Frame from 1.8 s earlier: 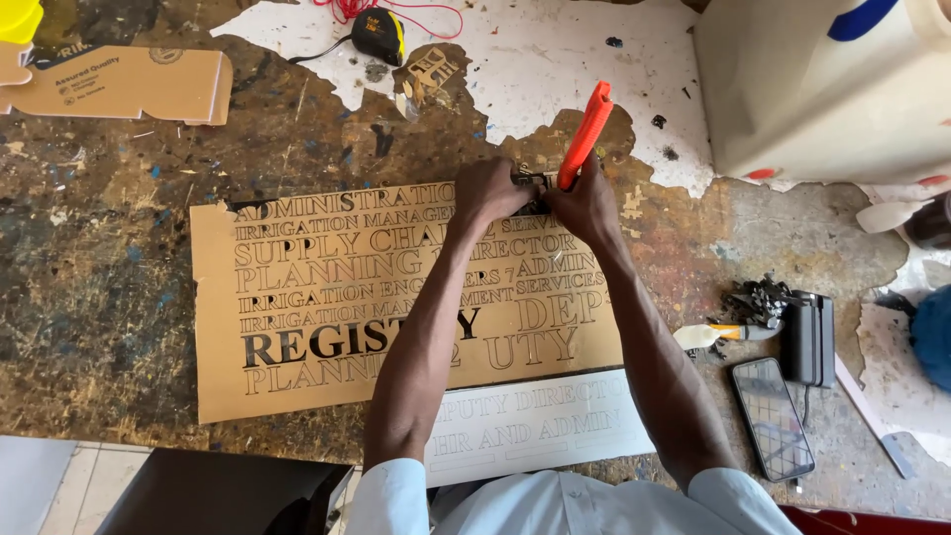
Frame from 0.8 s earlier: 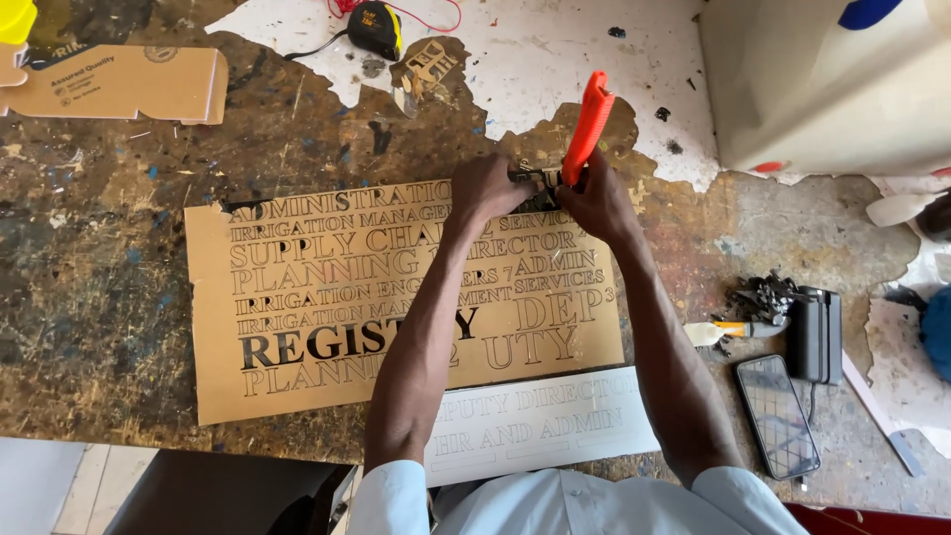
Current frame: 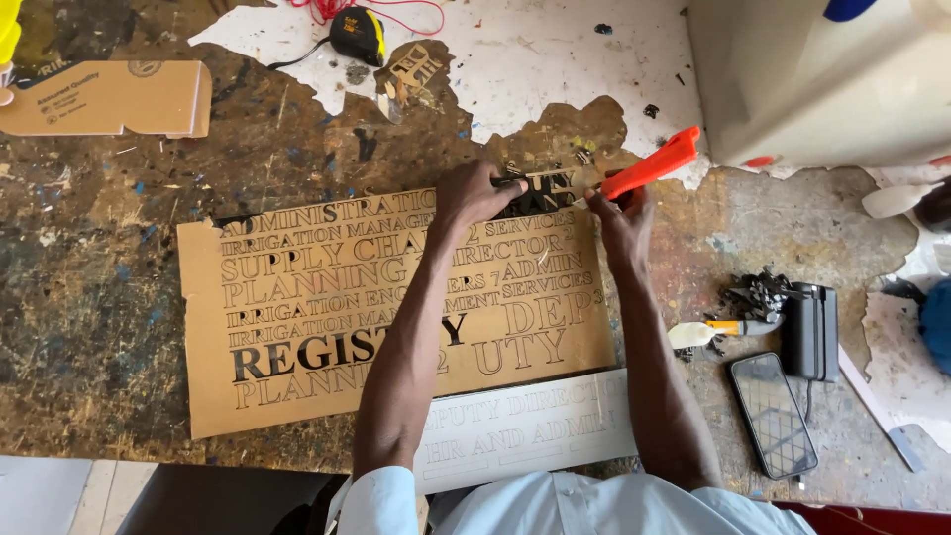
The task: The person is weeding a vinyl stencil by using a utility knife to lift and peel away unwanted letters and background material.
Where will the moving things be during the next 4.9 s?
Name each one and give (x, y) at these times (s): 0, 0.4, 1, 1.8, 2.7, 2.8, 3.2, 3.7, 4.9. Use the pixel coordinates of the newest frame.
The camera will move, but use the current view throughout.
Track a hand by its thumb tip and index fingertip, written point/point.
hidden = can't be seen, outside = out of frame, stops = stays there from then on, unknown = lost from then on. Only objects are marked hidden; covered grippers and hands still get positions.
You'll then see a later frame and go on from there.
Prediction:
orange utility knife: (649, 165) (639, 168) (616, 161) (605, 157) (625, 159) (637, 157) (652, 159) (643, 156) (658, 158)
left hand: (521, 193)/(495, 202) (535, 192)/(518, 184) (549, 194)/(534, 191) (544, 185)/(542, 182) (539, 186)/(544, 182) (536, 186)/(543, 181) (525, 179)/(529, 172) (461, 185)/(463, 170) (439, 207)/(428, 180)
right hand: (588, 192)/(609, 180) (576, 189)/(599, 176) (563, 200)/(580, 180) (550, 187)/(568, 170) (566, 185)/(581, 170) (573, 182)/(588, 170) (581, 177)/(596, 163) (576, 175)/(591, 161) (585, 172)/(601, 156)

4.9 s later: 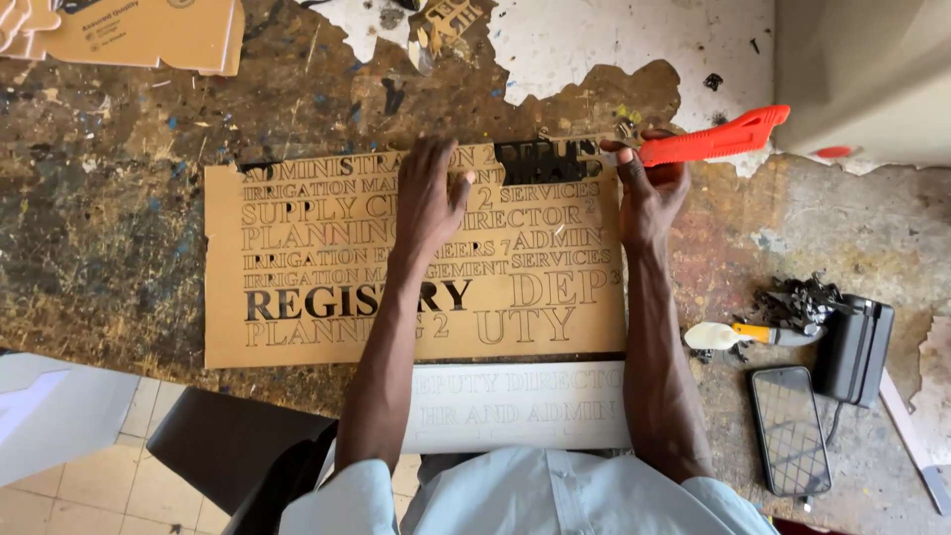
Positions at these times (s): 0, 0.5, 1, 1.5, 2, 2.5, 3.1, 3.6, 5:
orange utility knife: (710, 141) (700, 141) (665, 149) (657, 146) (643, 148) (669, 152) (662, 177) (690, 184) (741, 195)
brown lettered stencil sheet: (416, 253) (383, 252) (385, 253) (378, 255) (372, 254) (318, 254) (302, 259) (322, 255) (322, 255)
bunch of small cut-out letters: hidden hidden hidden hidden hidden (564, 186) (564, 186) (593, 175) (596, 200)
left hand: (464, 173)/(456, 143) (442, 123)/(434, 139) (419, 140)/(421, 134) (531, 304)/(530, 264) (596, 338)/(603, 307) (533, 316)/(535, 306) (531, 317)/(513, 315) (580, 227)/(560, 168) (641, 174)/(638, 139)
right hand: (625, 150)/(646, 134) (627, 158)/(640, 142) (586, 169)/(597, 160) (584, 166)/(594, 161) (576, 174)/(579, 169) (596, 166)/(607, 158) (598, 195)/(610, 187) (620, 193)/(632, 186) (686, 181)/(690, 183)

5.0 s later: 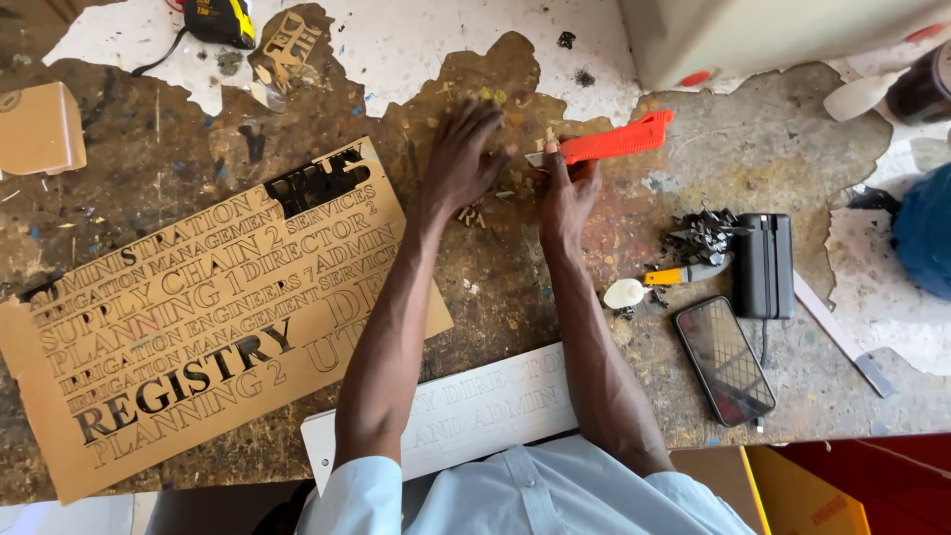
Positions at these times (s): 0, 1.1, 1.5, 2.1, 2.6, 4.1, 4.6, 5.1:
orange utility knife: (611, 143) (603, 162) (545, 195) (438, 284) (401, 250) (302, 230) (297, 230) (306, 228)
brown lettered stencil sheet: (217, 318) (217, 318) (217, 318) (201, 335) (192, 325) stops
bunch of small cut-out letters: (478, 186) (541, 243) (502, 256) stops
left hand: (517, 146)/(507, 113) (525, 214)/(546, 213) (480, 242)/(479, 203) (379, 239)/(394, 238) (219, 290)/(210, 274) (247, 286)/(214, 263) (246, 284)/(221, 262) (246, 287)/(231, 265)
right hand: (555, 143)/(563, 144) (544, 195)/(556, 180) (475, 225)/(483, 210) (439, 273)/(418, 251) (394, 250)/(384, 230) (298, 234)/(273, 226) (302, 229)/(277, 226) (311, 220)/(281, 223)

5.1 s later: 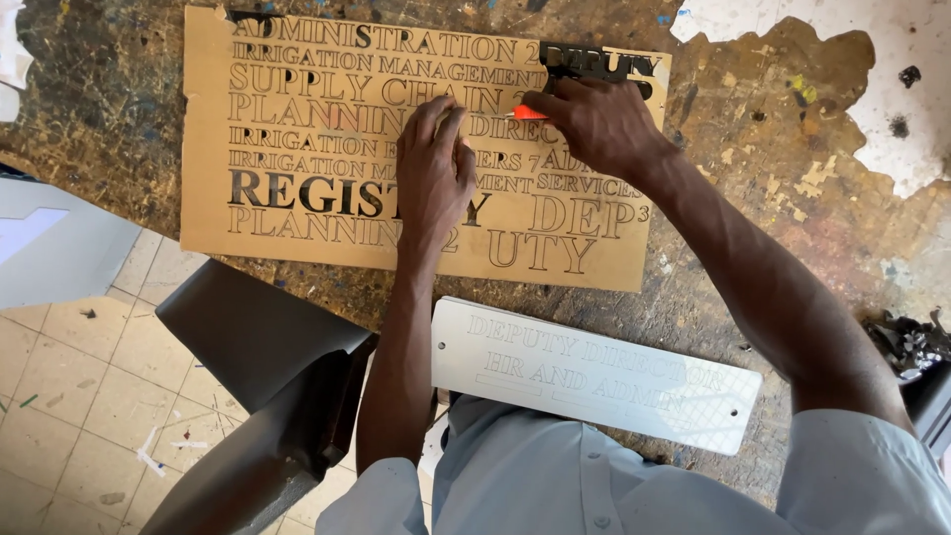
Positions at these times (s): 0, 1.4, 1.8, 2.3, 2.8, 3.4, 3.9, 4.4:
orange utility knife: (547, 114) (613, 120) (637, 119) (660, 121) (672, 128) (673, 160) (657, 181) (661, 192)
right hand: (556, 109)/(528, 95) (602, 115)/(587, 104) (629, 115)/(611, 101) (661, 123)/(641, 102) (680, 127)/(652, 110) (669, 176)/(662, 154) (648, 194)/(647, 174) (655, 212)/(654, 188)

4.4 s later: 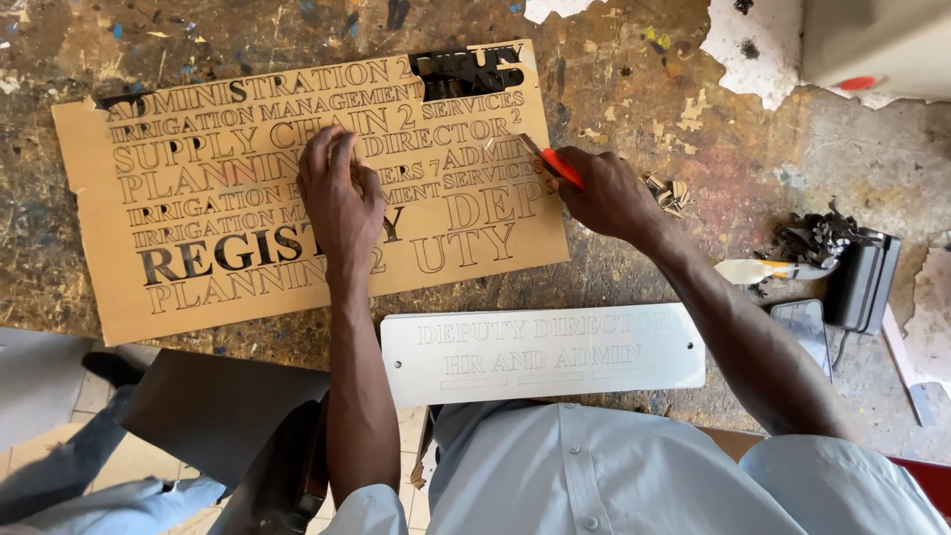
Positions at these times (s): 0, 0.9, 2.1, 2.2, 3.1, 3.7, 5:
orange utility knife: (562, 168) (400, 207) (391, 219) (393, 221) hidden hidden (551, 120)
left hand: (360, 170)/(358, 140) (336, 171)/(334, 139) (342, 178)/(341, 143) (342, 179)/(340, 141) (339, 175)/(344, 144) (339, 173)/(346, 146) (352, 162)/(350, 146)
right hand: (561, 188)/(555, 167) (394, 205)/(387, 174) (386, 216)/(377, 183) (388, 220)/(379, 187) (443, 162)/(386, 143) (498, 138)/(448, 136) (569, 125)/(522, 122)

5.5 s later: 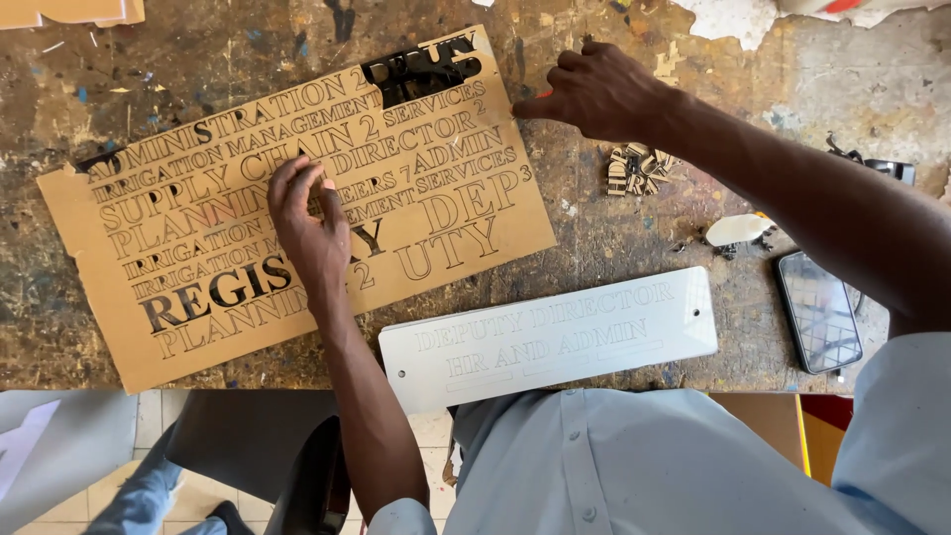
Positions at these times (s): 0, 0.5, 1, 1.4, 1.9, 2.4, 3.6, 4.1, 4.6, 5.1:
orange utility knife: (544, 97) (543, 120) (542, 145) (550, 146) (539, 148) (533, 144) (516, 145) (506, 152) (465, 134) (462, 132)
small peeled strip of letter film: hidden hidden hidden hidden hidden hidden (445, 129) (426, 142) (374, 151) (341, 160)
left hand: (326, 182)/(323, 167) (362, 163)/(357, 148) (489, 148)/(481, 125) (490, 149)/(482, 127) (489, 151)/(488, 132) (487, 157)/(484, 127) (420, 120)/(427, 123) (386, 130)/(390, 131) (329, 149)/(332, 142) (290, 157)/(293, 150)
right hand: (565, 105)/(515, 103) (554, 125)/(507, 117) (541, 165)/(512, 143) (537, 156)/(508, 141) (533, 160)/(502, 138) (527, 158)/(500, 134) (511, 154)/(508, 122) (484, 171)/(494, 124) (463, 163)/(455, 110) (461, 165)/(453, 107)

